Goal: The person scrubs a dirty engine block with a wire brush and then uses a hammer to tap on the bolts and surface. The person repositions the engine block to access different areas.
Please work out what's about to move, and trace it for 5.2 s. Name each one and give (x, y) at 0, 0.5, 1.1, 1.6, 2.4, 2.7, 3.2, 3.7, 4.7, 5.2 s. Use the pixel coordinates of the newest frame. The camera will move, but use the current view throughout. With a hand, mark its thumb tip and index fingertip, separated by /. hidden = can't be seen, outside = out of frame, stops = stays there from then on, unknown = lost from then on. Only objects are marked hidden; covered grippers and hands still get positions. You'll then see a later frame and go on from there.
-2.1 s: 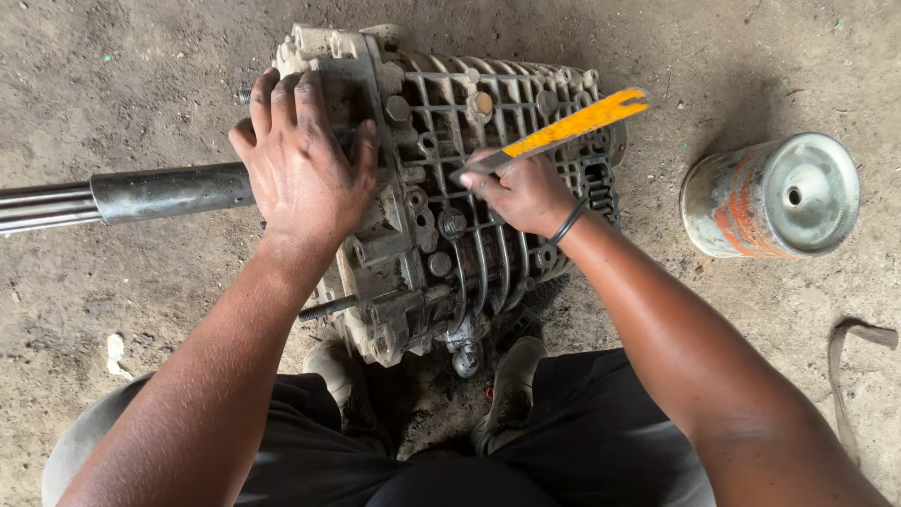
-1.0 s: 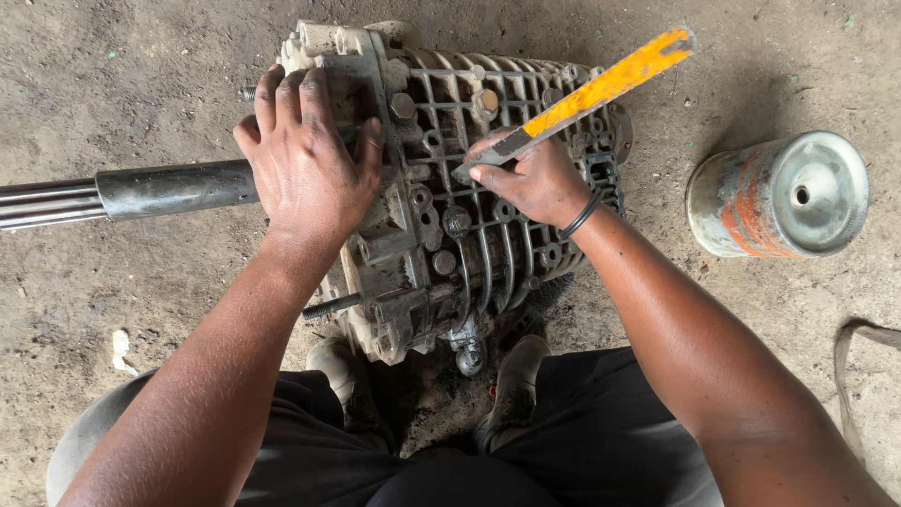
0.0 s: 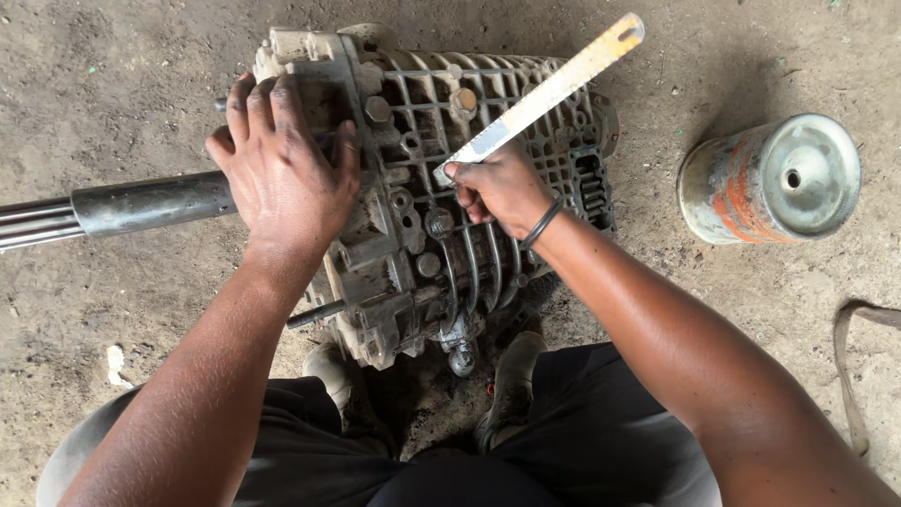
yellow hacksaw blade: (542, 99) (549, 113) (539, 134) (449, 155) (570, 118) (600, 109) (597, 115) (623, 107) (627, 106) (601, 107)
left hand: (340, 128)/(271, 81) (334, 126)/(268, 64) (404, 187)/(406, 185) (327, 160)/(326, 164) (292, 125)/(246, 85) (296, 122)/(257, 94) (296, 126)/(260, 99) (295, 127)/(262, 101) (295, 125)/(256, 98) (296, 128)/(260, 104)
right hand: (454, 169)/(453, 176) (474, 142)/(471, 156) (443, 181)/(440, 190) (535, 127)/(535, 131) (605, 101)/(612, 68) (594, 118)/(601, 88) (585, 130)/(586, 101) (615, 116)/(618, 91) (617, 122)/(610, 89) (603, 132)/(603, 81)

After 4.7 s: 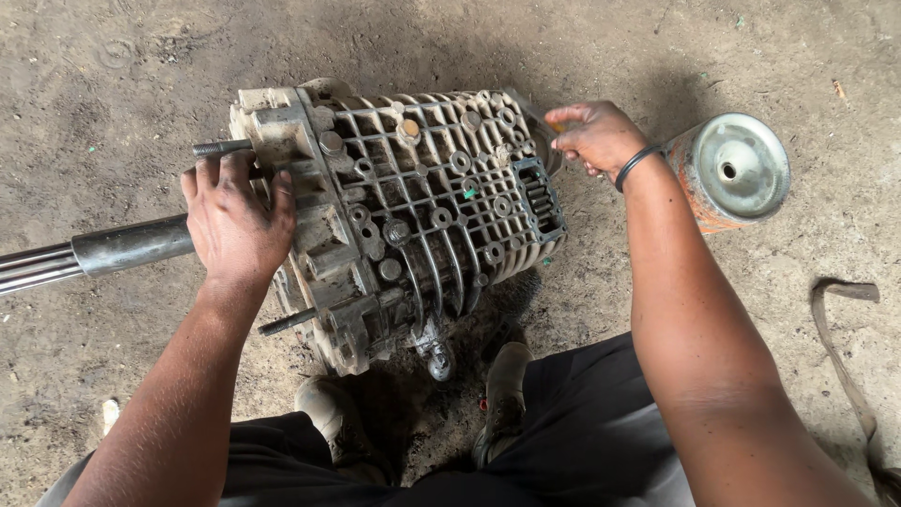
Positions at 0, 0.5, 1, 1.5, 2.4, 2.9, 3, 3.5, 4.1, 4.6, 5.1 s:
yellow hacksaw blade: (563, 130) (542, 135) (550, 123) (546, 127) (551, 125) (548, 104) (530, 141) (514, 137) (456, 197) (439, 202) (479, 177)
right hand: (557, 144)/(547, 119) (548, 154)/(540, 113) (545, 149)/(543, 109) (544, 150)/(542, 112) (558, 145)/(548, 111) (545, 124)/(552, 80) (531, 159)/(525, 125) (520, 162)/(507, 128) (473, 214)/(454, 188) (430, 218)/(424, 174) (448, 171)/(437, 123)

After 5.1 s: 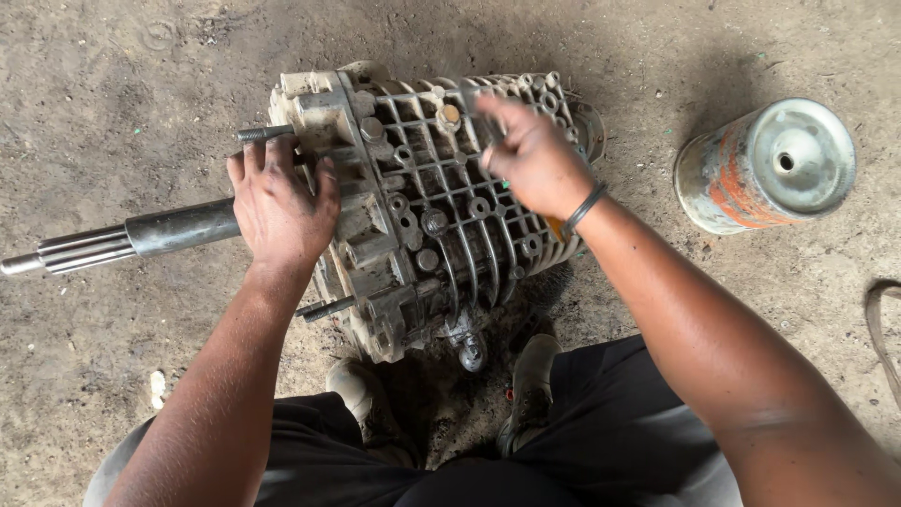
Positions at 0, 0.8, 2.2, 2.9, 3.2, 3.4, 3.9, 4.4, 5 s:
yellow hacksaw blade: (518, 162) (483, 165) (479, 214) (478, 207) (474, 209) (476, 209) (485, 199) (488, 218) (494, 198)
right hand: (486, 155)/(476, 104) (470, 171)/(472, 127) (439, 191)/(452, 182) (443, 162)/(436, 170) (430, 165)/(433, 170) (430, 168)/(438, 173) (442, 155)/(447, 159) (457, 165)/(448, 156) (455, 166)/(453, 167)

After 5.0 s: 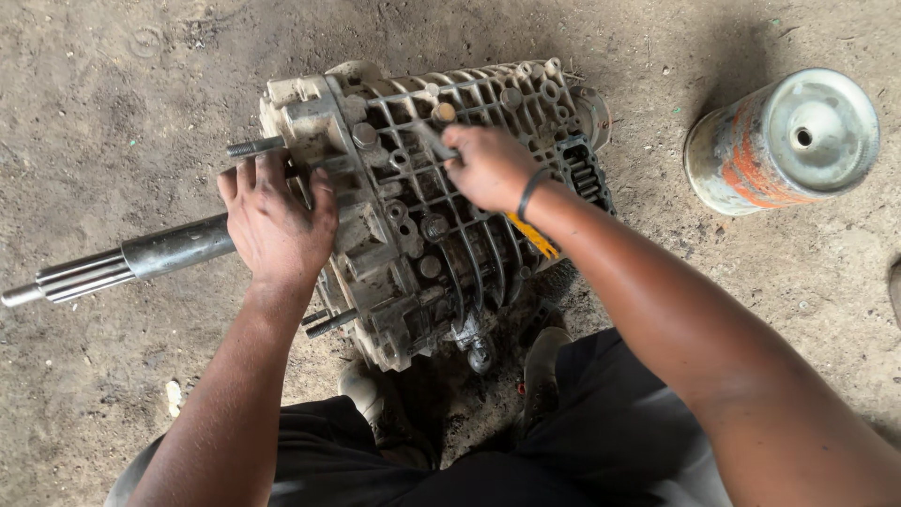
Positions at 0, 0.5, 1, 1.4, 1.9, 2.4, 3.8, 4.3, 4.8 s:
yellow hacksaw blade: (493, 196) (565, 49) (506, 151) (482, 193) (488, 156) (505, 123) (506, 116) (501, 90) (503, 96)
right hand: (451, 164)/(449, 165) (514, 90)/(488, 102) (437, 152)/(433, 140) (434, 151)/(432, 139) (437, 147)/(438, 145) (444, 159)/(454, 155) (438, 139)/(439, 129) (436, 129)/(439, 132) (429, 133)/(436, 146)

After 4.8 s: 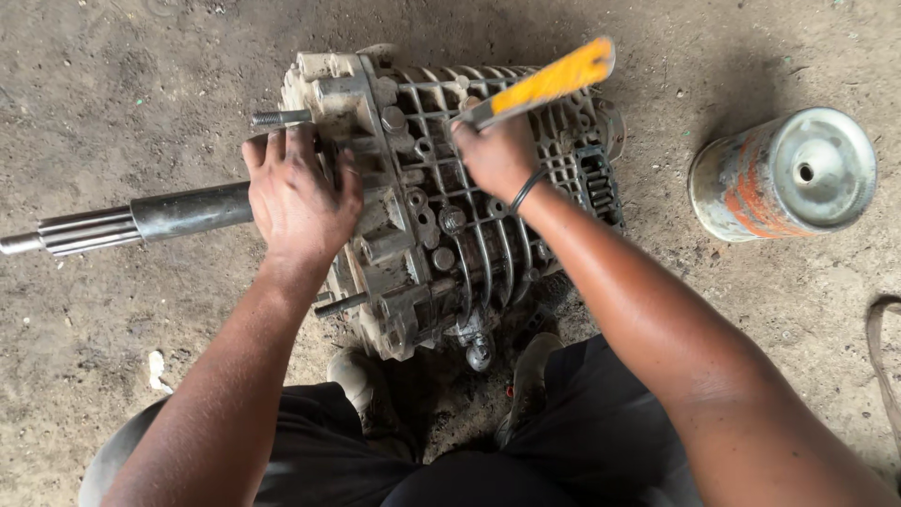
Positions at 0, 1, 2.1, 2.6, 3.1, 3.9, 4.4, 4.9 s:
yellow hacksaw blade: (532, 90) (531, 107) (511, 26) (518, 32) (496, 41) (523, 108) (532, 90) (534, 110)
right hand: (454, 120)/(459, 133) (447, 131)/(454, 141) (433, 106)/(441, 127) (437, 106)/(443, 123) (437, 116)/(445, 125) (444, 145)/(456, 163) (455, 134)/(464, 143) (442, 138)/(450, 148)

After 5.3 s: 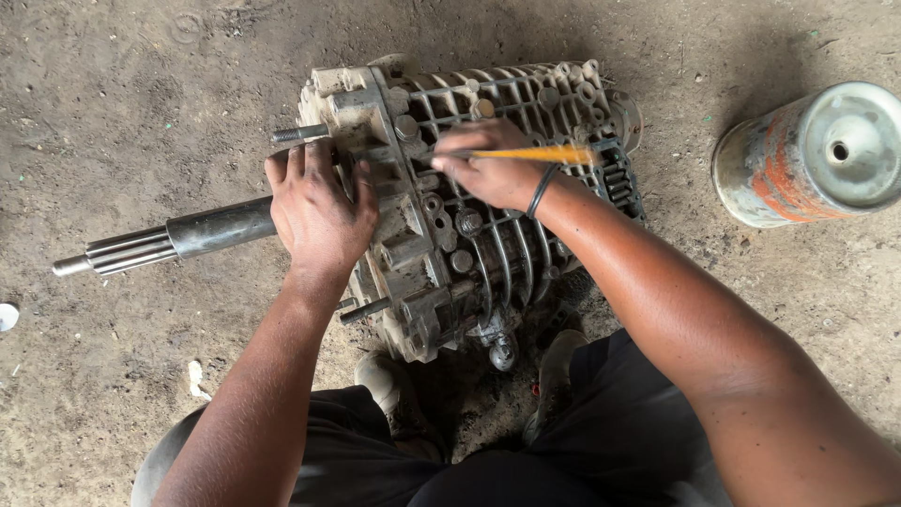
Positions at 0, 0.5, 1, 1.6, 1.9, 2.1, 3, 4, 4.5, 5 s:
yellow hacksaw blade: (510, 154) (486, 120) (508, 101) (507, 126) (511, 124) (510, 209) (504, 167) (469, 98) (440, 94) (495, 76)
right hand: (437, 159)/(453, 170) (429, 166)/(439, 166) (441, 160)/(445, 164) (436, 170)/(446, 169) (444, 166)/(454, 171) (443, 166)/(452, 175) (433, 164)/(447, 163) (433, 172)/(441, 170) (421, 165)/(418, 158) (430, 163)/(436, 168)

